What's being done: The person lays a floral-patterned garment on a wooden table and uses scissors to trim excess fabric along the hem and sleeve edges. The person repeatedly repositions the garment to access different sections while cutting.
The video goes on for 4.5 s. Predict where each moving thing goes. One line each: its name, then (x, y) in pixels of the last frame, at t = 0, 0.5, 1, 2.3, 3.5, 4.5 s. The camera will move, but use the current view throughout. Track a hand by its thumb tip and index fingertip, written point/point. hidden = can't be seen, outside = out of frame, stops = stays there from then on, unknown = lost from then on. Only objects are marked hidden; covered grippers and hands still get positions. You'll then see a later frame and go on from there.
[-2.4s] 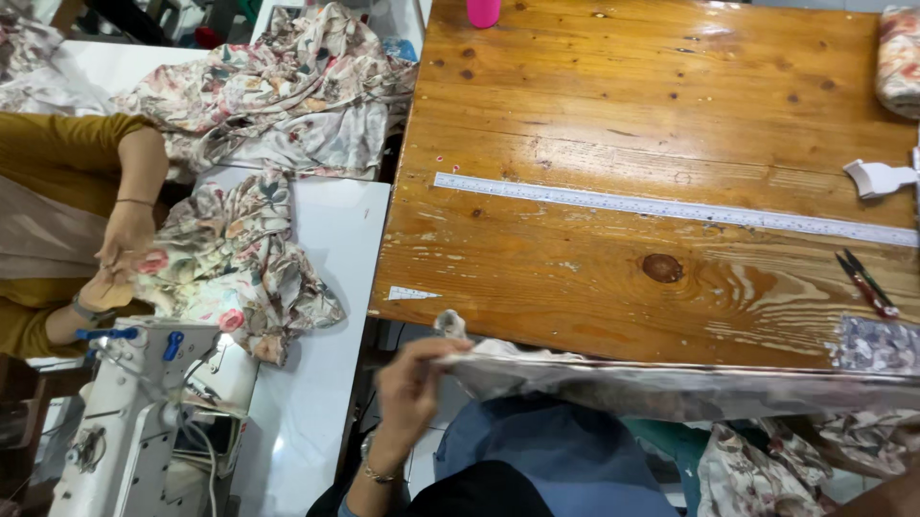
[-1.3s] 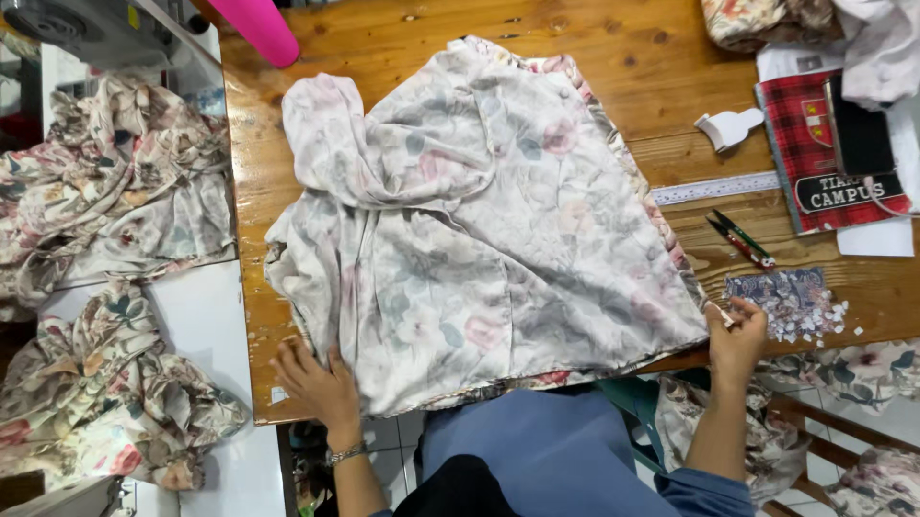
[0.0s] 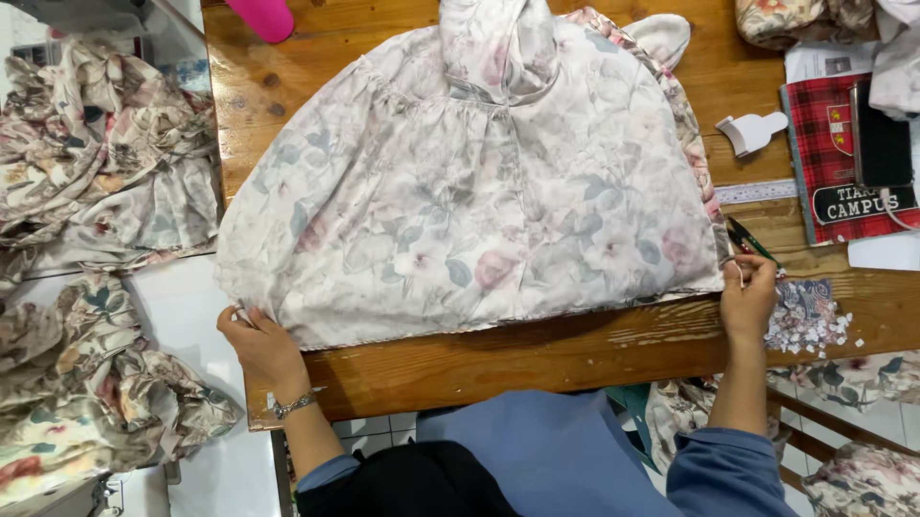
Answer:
pale floral garment: (474, 194) (475, 199) (479, 209) (496, 220) (482, 214) (527, 221)
left hand: (251, 308)/(231, 309) (492, 348)/(504, 339) (474, 328)/(491, 335) (518, 373)/(523, 366) (521, 375)/(533, 350) (531, 382)/(533, 369)
right hand: (729, 265)/(743, 261) (737, 285)/(766, 274) (585, 318)/(583, 312) (620, 350)/(618, 344) (739, 294)/(754, 298) (543, 374)/(536, 362)

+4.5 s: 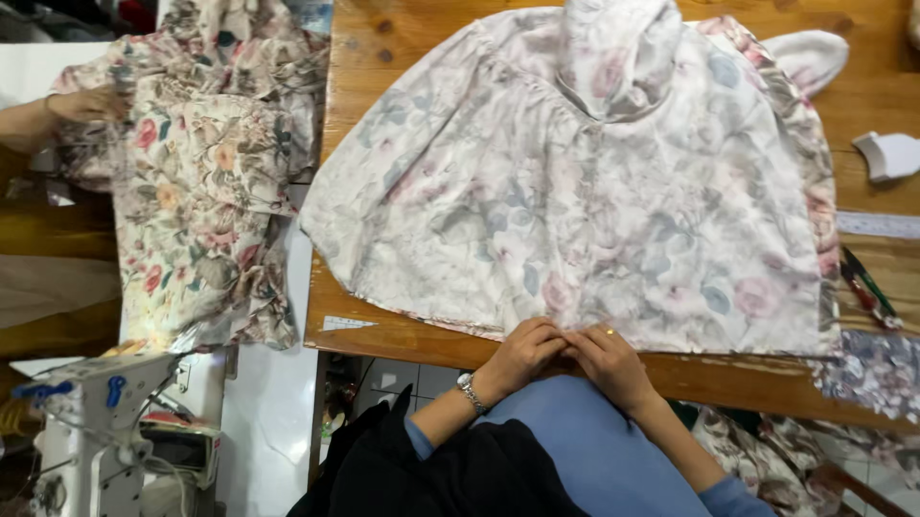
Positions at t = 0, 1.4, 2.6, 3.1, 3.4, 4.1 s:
pale floral garment: (589, 194) (578, 192) (594, 187) (600, 189) (594, 190) (564, 196)
left hand: (559, 353)/(565, 340) (289, 301)/(285, 296) (310, 271)/(299, 266) (319, 263)/(323, 271) (342, 273)/(330, 262) (453, 262)/(459, 243)
right hand: (573, 347)/(569, 334) (661, 336)/(651, 329) (676, 314)/(678, 310) (674, 316)/(675, 312) (673, 322)/(675, 316) (584, 327)/(582, 327)

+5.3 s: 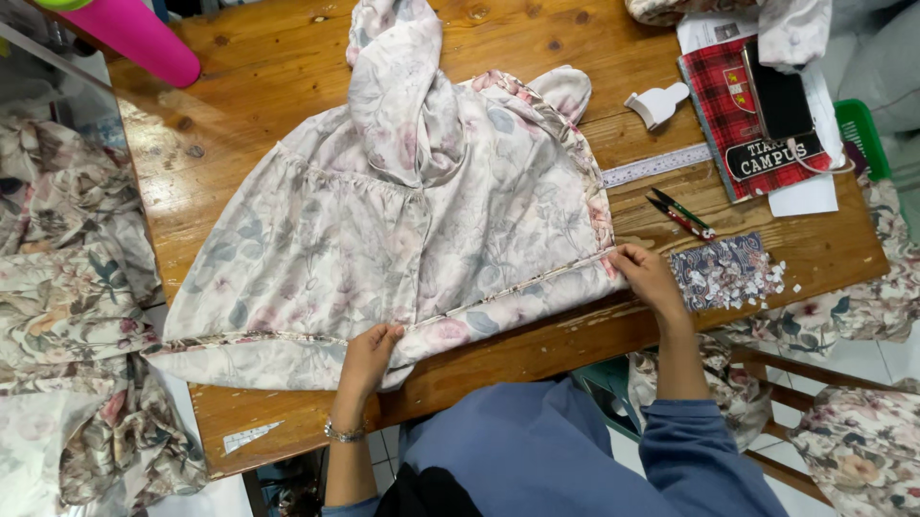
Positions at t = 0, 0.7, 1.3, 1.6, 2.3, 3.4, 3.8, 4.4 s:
pale floral garment: (402, 230) (399, 265) (379, 252) (379, 250) (390, 241) (393, 244) (392, 246) (378, 248)
thread snips: (683, 214) (683, 214) (683, 214) (683, 214) (683, 214) (502, 326) (502, 326) (657, 228)
left hand: (401, 341)/(405, 353) (538, 332)/(537, 330) (482, 303)/(485, 316) (473, 299)/(480, 303) (450, 300)/(461, 300) (471, 303)/(474, 303) (472, 301)/(474, 304) (411, 292)/(413, 299)
right hand: (615, 261)/(612, 271) (542, 316)/(545, 309) (578, 339)/(571, 343) (577, 328)/(567, 339) (479, 326)/(485, 318) (509, 340)/(498, 309) (508, 335)/(502, 312) (641, 232)/(668, 212)

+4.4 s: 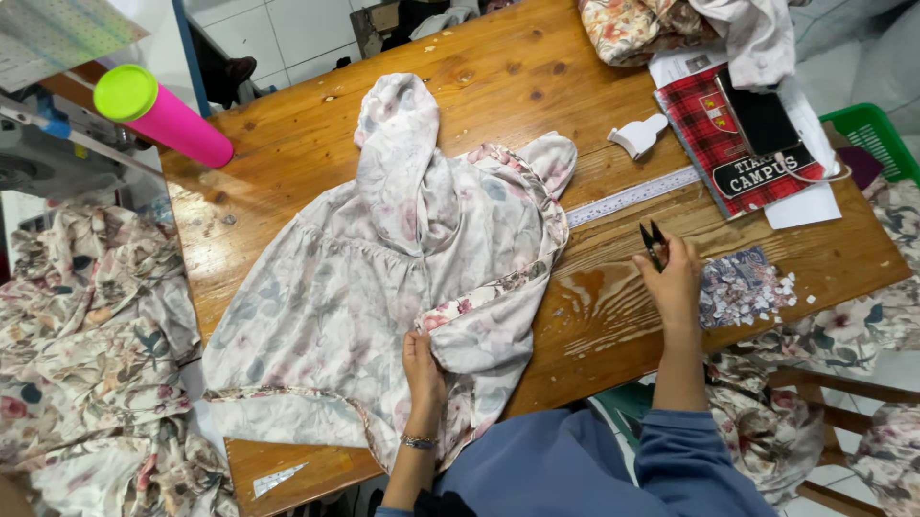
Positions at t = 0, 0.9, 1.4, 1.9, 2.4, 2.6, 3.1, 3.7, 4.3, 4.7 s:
pale floral garment: (391, 287) (386, 283) (386, 278) (379, 278) (378, 279) (374, 281) (378, 276) (373, 278) stops
thread snips: (655, 248) (660, 227) (654, 240) (544, 260) (581, 258) (603, 265) (584, 244) (533, 269) (532, 262) (504, 290)
left hand: (424, 327)/(425, 333) (400, 358)/(401, 369) (528, 283)/(534, 268) (498, 249)/(502, 251) (515, 258)/(504, 249) (511, 250)/(506, 258) (475, 269)/(484, 275) (494, 274)/(501, 287) (493, 289)/(493, 287) (485, 296)/(488, 294)
right hand: (638, 253)/(661, 233) (647, 228)/(649, 224) (664, 242)/(668, 239) (540, 270)/(545, 250) (561, 252)/(559, 248) (583, 255)/(573, 252) (556, 243)/(551, 257) (515, 277)/(513, 287) (519, 277)/(520, 250) (512, 298)/(502, 269)

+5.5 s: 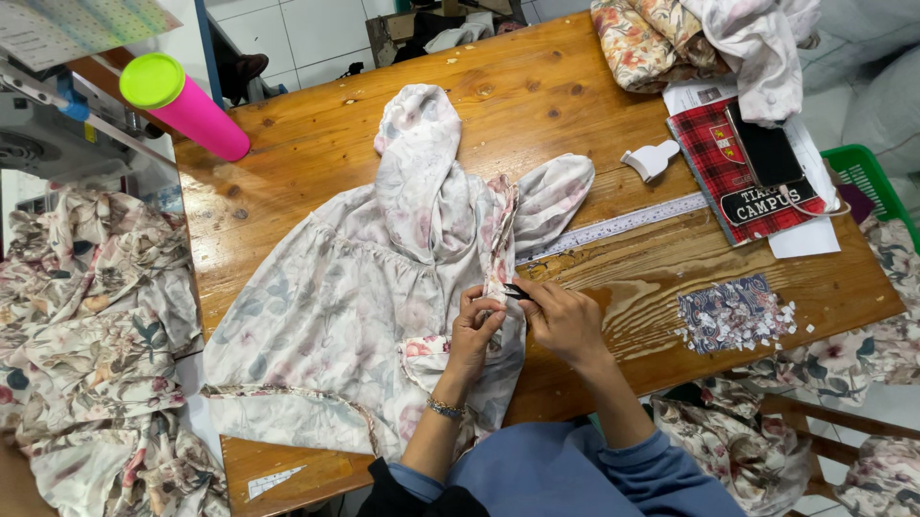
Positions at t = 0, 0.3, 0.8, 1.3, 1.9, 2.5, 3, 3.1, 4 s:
thread snips: (519, 293) (519, 292) (521, 303) (520, 315) (546, 304) (534, 308) (554, 324) (512, 341) (540, 303)
left hand: (502, 316)/(500, 309) (501, 315)/(500, 309) (490, 308)/(491, 303) (499, 311)/(500, 304) (516, 309)/(516, 305) (509, 307)/(510, 303) (484, 352)/(462, 310) (494, 364)/(468, 316) (376, 310)/(383, 312)
right hand: (520, 301)/(516, 278) (519, 301)/(516, 282) (525, 310)/(519, 286) (517, 313)/(519, 302) (526, 318)/(531, 290) (534, 314)/(535, 296) (534, 328)/(529, 314) (504, 347)/(501, 328) (521, 301)/(522, 318)

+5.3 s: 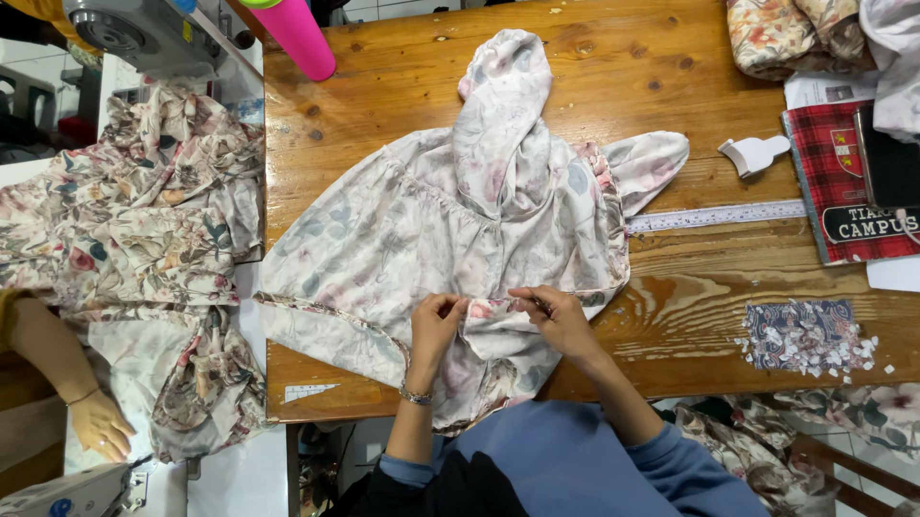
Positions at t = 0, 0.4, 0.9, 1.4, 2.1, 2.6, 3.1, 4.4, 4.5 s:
pale floral garment: (460, 251) (460, 249) (459, 250) (461, 249) (461, 249) (461, 250) (460, 251) (506, 300) (511, 284)
thread snips: (538, 304) (527, 316) (564, 311) (516, 333) (520, 335) (524, 331) (728, 293) stops
left hand: (466, 303)/(461, 303) (467, 306)/(470, 308) (466, 310)/(469, 306) (481, 315)/(486, 315) (491, 316)/(497, 317) (499, 319)/(504, 318) (487, 311)/(472, 297) (443, 260)/(439, 236) (482, 252)/(480, 225)
right hand: (524, 307)/(513, 293) (505, 316)/(499, 302) (515, 328)/(512, 327) (520, 347)/(507, 320) (537, 346)/(514, 324) (543, 342)/(525, 320) (742, 303)/(776, 277) (572, 251)/(574, 227) (565, 235)/(557, 214)

